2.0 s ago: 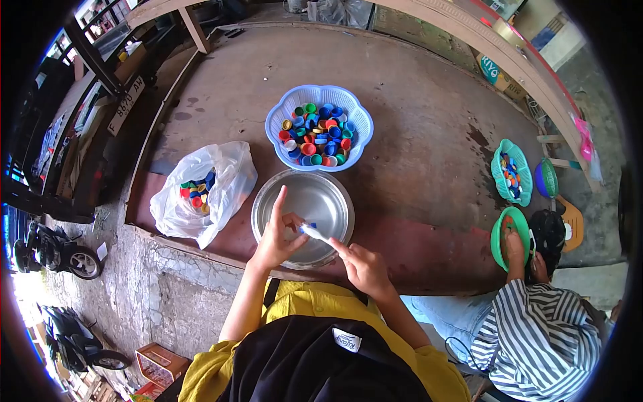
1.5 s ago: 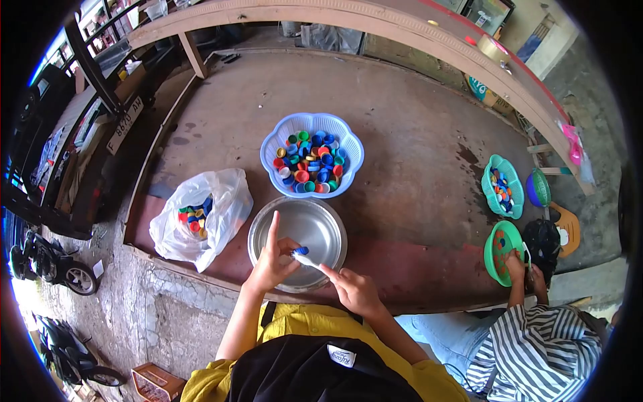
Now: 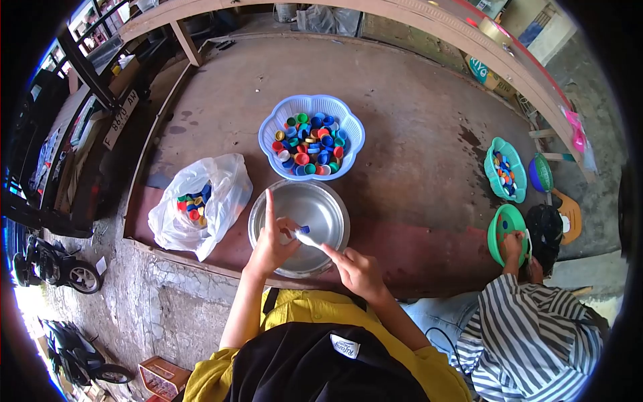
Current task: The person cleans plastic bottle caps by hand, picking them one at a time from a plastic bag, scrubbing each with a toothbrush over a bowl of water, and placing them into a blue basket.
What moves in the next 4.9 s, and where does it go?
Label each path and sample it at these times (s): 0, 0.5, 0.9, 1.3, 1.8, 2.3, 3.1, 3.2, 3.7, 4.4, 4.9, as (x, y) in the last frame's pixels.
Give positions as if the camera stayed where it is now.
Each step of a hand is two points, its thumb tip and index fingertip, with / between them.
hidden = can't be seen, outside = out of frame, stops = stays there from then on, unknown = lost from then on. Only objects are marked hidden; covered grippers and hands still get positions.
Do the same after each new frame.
white and pink toothbrush: (320, 246) (316, 248) (332, 234) (323, 243) (325, 252) (321, 251) (331, 242) (332, 241) (330, 246) (323, 245) (325, 242)
blue bottle cap: (303, 230) (301, 234) (299, 239) (299, 237) (301, 241) (298, 243) (301, 237) stops
left hand: (303, 238)/(264, 192) (301, 239)/(259, 195) (301, 242)/(262, 196) (301, 241)/(263, 196) (309, 253)/(264, 200) (300, 250)/(258, 201) (303, 245)/(260, 199) (304, 244)/(258, 199) (307, 250)/(272, 200) (307, 245)/(265, 195) (305, 243)/(259, 194)
right hand: (339, 261)/(324, 244) (336, 263)/(321, 247) (341, 255)/(332, 236) (334, 257)/(328, 237) (332, 263)/(328, 243) (332, 265)/(322, 246) (337, 254)/(333, 234) (339, 254)/(334, 235) (340, 258)/(336, 240) (339, 260)/(327, 243) (340, 259)/(329, 239)

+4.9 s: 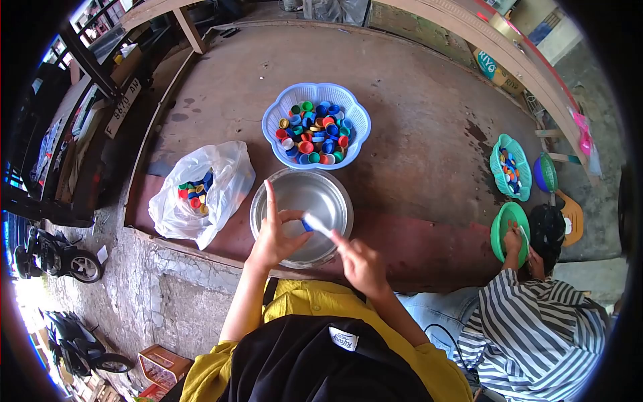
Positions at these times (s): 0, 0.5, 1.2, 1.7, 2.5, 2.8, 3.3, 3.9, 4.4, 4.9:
white and pink toothbrush: (329, 233) (325, 237) (344, 243) (321, 245) (296, 245) (297, 243) (298, 246) (328, 238) (360, 250) (365, 252)
yellow bottle cap: hidden hidden hidden hidden hidden hidden (199, 198) (217, 202) (306, 218) (306, 216)
left hand: (307, 233)/(262, 183) (305, 232)/(265, 186) (322, 168)/(306, 141) (197, 214)/(194, 204) (202, 201)/(198, 196) (203, 206)/(200, 203) (207, 211)/(200, 203) (219, 209)/(215, 195) (307, 226)/(310, 215) (307, 226)/(310, 212)
right hand: (343, 250)/(332, 230) (339, 253)/(329, 235) (348, 263)/(349, 245) (327, 261)/(324, 243) (301, 260)/(298, 243) (303, 259)/(300, 242) (303, 260)/(301, 243) (332, 255)/(332, 237) (362, 267)/(365, 250) (367, 268)/(370, 251)

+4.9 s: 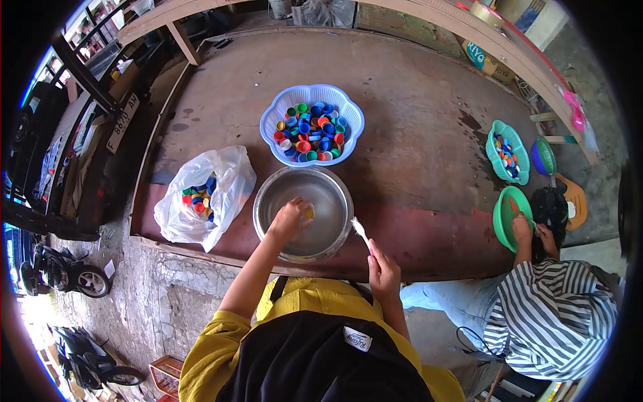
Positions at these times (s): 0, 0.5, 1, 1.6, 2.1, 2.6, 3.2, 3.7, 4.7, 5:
white and pink toothbrush: (367, 241) (363, 241) (363, 242) (359, 242) (360, 242) (354, 235) (339, 218) (338, 217) (335, 220) (333, 214)
yellow bottle cap: (307, 213) (307, 211) (310, 190) (309, 206) (309, 200) (309, 213) (308, 217) (307, 216) stops
left hand: (309, 222)/(311, 208) (310, 220)/(310, 203) (311, 203)/(310, 181) (308, 210)/(313, 181) (309, 210)/(312, 174) (310, 223)/(292, 183) (307, 227)/(288, 196) (305, 226)/(288, 196) (301, 217)/(296, 197) (301, 216)/(296, 195)
right hand: (370, 257)/(371, 240) (367, 257)/(368, 240) (366, 257)/(367, 241) (363, 257)/(364, 240) (364, 257)/(364, 239) (360, 250)/(359, 231) (347, 238)/(338, 217) (343, 238)/(333, 215) (339, 234)/(335, 213) (342, 232)/(338, 213)

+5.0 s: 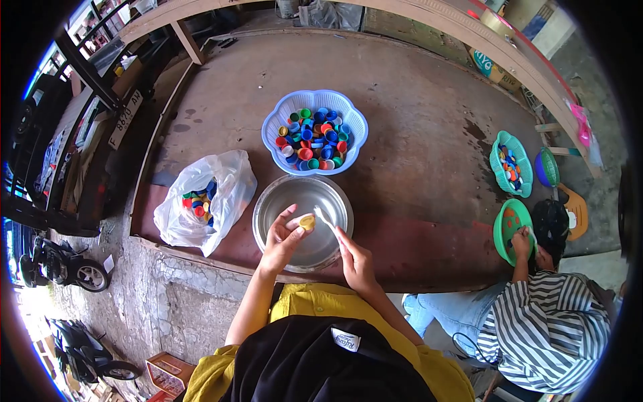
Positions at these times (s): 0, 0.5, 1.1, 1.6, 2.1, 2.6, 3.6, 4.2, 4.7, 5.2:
white and pink toothbrush: (333, 227) (332, 230) (321, 237) (321, 238) (327, 232) (335, 233) (331, 234) (318, 244) (320, 243) (327, 234)
left hand: (300, 228)/(297, 205) (302, 228)/(297, 204) (307, 233)/(277, 201) (308, 231)/(276, 201) (306, 230)/(285, 208) (308, 236)/(269, 197) (304, 237)/(266, 196) (302, 237)/(265, 196) (302, 235)/(262, 197) (304, 233)/(292, 208)
right hand: (341, 245)/(337, 226) (339, 246)/(335, 225) (336, 255)/(326, 236) (330, 255)/(326, 236) (335, 248)/(332, 230) (341, 249)/(335, 226) (337, 252)/(330, 232) (336, 260)/(322, 242) (334, 258)/(324, 239) (337, 250)/(332, 232)

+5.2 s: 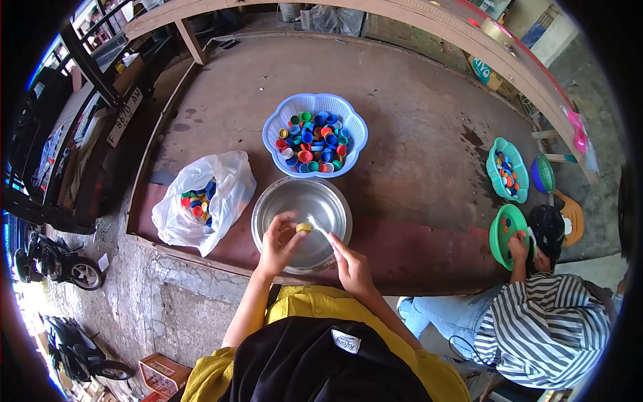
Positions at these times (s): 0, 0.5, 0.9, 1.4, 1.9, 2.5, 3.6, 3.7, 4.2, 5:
white and pink toothbrush: (327, 235) (322, 236) (322, 235) (316, 237) (312, 233) (327, 231) (320, 243) (332, 229) (335, 229) (340, 235)
yellow bottle cap: (303, 228) (304, 225) (305, 224) (299, 226) (295, 226) (302, 231) (301, 232) (302, 233) (300, 232) (309, 126)
left hand: (304, 234)/(292, 209) (300, 228)/(302, 215) (304, 231)/(305, 215) (295, 231)/(302, 222) (284, 223)/(302, 224) (290, 224)/(310, 231) (288, 226)/(307, 234) (290, 227)/(309, 235) (290, 226)/(306, 235) (301, 135)/(285, 125)
right hand: (336, 252)/(331, 233) (330, 255)/(326, 236) (331, 254)/(326, 233) (326, 254)/(320, 235) (325, 250)/(320, 228) (336, 250)/(328, 230) (331, 257)/(324, 238) (336, 248)/(336, 225) (338, 248)/(339, 226) (347, 253)/(345, 233)

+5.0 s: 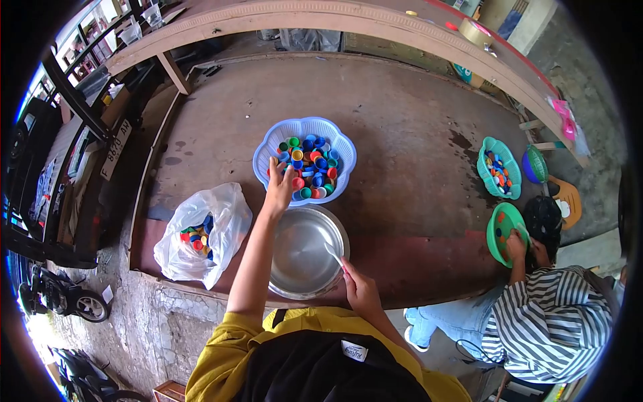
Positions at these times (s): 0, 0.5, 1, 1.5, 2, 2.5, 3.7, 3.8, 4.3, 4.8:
white and pink toothbrush: (339, 259) (332, 268) (317, 273) (325, 264) (339, 271) (344, 278) (344, 272) (343, 272) (344, 272) (323, 272)
dark blue bottle cap: hidden hidden hidden (204, 256) (290, 258) (306, 259) (308, 260) (312, 262) (316, 261) (315, 257)
left hand: (290, 165)/(274, 155) (213, 256)/(205, 245) (212, 259)/(208, 251) (211, 261)/(200, 248) (292, 266)/(293, 251) (307, 268)/(310, 254) (312, 269)/(305, 246) (314, 270)/(306, 243) (319, 270)/(300, 231) (319, 268)/(284, 229)
right hand: (346, 276)/(343, 257) (338, 282)/(337, 265) (319, 287)/(320, 269) (327, 281)/(330, 265) (339, 287)/(344, 270) (350, 293)/(352, 277) (348, 286)/(349, 266) (349, 286)/(350, 266) (349, 284)/(348, 266) (341, 292)/(330, 273)

